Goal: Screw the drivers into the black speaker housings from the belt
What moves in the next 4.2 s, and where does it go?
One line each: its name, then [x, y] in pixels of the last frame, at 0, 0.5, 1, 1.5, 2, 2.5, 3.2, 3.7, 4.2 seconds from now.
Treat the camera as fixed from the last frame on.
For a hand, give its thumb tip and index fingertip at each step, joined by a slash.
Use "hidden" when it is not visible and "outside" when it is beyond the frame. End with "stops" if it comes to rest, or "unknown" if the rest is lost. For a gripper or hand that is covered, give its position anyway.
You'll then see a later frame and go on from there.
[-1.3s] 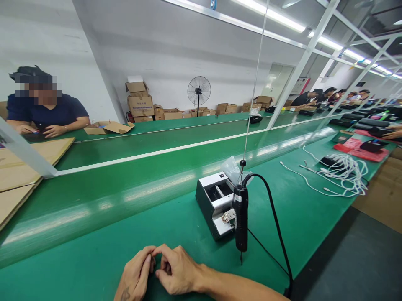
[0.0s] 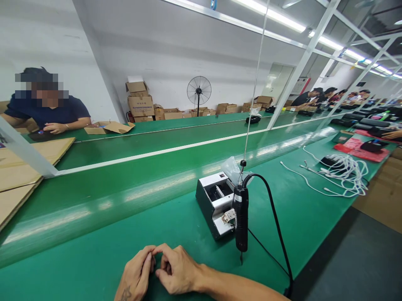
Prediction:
left hand: [152, 255]/[157, 255] [152, 255]/[158, 256] [152, 254]/[157, 256] [152, 255]/[158, 253] [151, 256]/[158, 254] [153, 257]/[160, 256] [161, 260]/[166, 250] [175, 271]/[174, 239] [176, 278]/[175, 248]
right hand: [159, 278]/[149, 255] [159, 278]/[149, 255] [159, 278]/[149, 255] [159, 278]/[149, 256] [159, 278]/[149, 257] [160, 277]/[151, 258] [161, 274]/[162, 266] unknown

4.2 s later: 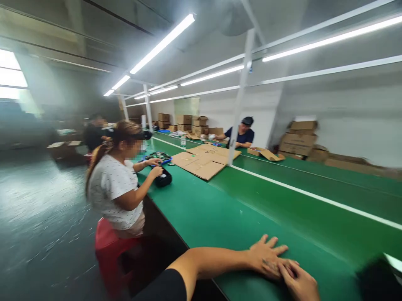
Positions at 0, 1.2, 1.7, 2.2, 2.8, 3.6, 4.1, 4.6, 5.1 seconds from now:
black speaker housing with drivers: [163, 177] [163, 177] [163, 177] [163, 177] [186, 202] [245, 271] outside [278, 298] outside

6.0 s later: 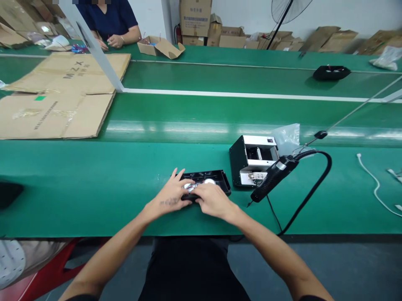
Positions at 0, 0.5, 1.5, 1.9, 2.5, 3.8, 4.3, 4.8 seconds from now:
black electric screwdriver: [273, 177] [273, 177] [273, 177] [278, 173] [317, 190] [225, 183] [213, 192] [278, 196]
left hand: [190, 202]/[193, 198] [191, 188]/[182, 185] [192, 192]/[185, 189] [191, 205]/[187, 203] [196, 194]/[192, 193] [198, 193]/[201, 187] [197, 192]/[201, 192] [193, 194]/[191, 192]
right hand: [198, 199]/[190, 195] [191, 189]/[190, 178] [193, 189]/[188, 181] [251, 181]/[263, 171] [287, 179]/[297, 180] [194, 184]/[203, 177] [185, 192]/[194, 191] [244, 181]/[244, 180]

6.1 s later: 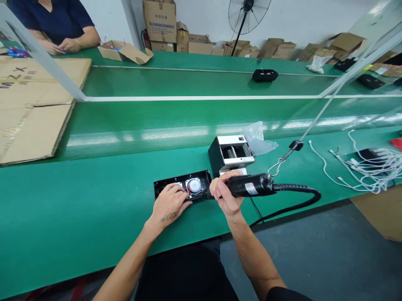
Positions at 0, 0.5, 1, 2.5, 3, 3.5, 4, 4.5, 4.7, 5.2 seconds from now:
black electric screwdriver: [242, 186] [236, 191] [230, 195] [243, 184] [260, 173] [245, 171] stops
black speaker housing with drivers: [183, 189] [181, 179] [177, 192] [156, 102] stops
left hand: [192, 200]/[188, 197] [193, 199]/[188, 199] [185, 198]/[188, 196] [163, 166]/[169, 164] [164, 169]/[171, 165] stops

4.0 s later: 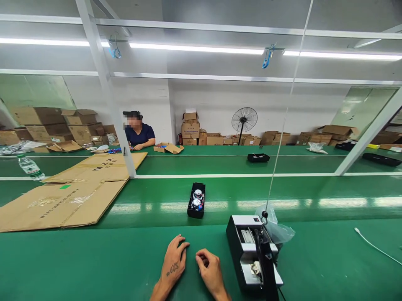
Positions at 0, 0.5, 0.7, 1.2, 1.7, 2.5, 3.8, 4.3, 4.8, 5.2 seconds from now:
black speaker housing with drivers: hidden hidden hidden [32, 260] [32, 260] outside [204, 299] [198, 297] [202, 295] [205, 299]
left hand: [183, 248]/[189, 245] [183, 249]/[188, 245] [183, 249]/[189, 245] [183, 249]/[189, 245] [161, 276]/[170, 262] outside/[168, 267] outside outside/[189, 291] [185, 290]/[189, 289] outside
right hand: [197, 257]/[194, 261] [196, 259]/[193, 264] [195, 260]/[192, 264] [196, 259]/[192, 264] [196, 263]/[197, 264] [195, 289]/[195, 289] outside/[185, 296] [212, 285]/[205, 277] outside outside

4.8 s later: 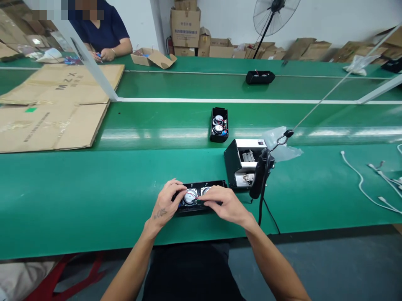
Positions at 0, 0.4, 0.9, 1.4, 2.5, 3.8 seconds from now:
black speaker housing with drivers: [200, 196] [202, 197] [199, 196] [202, 196] [198, 187] [203, 194]
left hand: [185, 192]/[188, 191] [189, 214]/[192, 203] [189, 210]/[192, 206] [189, 213]/[193, 204] [191, 198]/[182, 193] [194, 211]/[189, 210]
right hand: [206, 200]/[198, 200] [203, 206]/[197, 211] [206, 192]/[201, 192] [203, 206]/[194, 211] [194, 193]/[190, 188] [262, 177]/[272, 171]

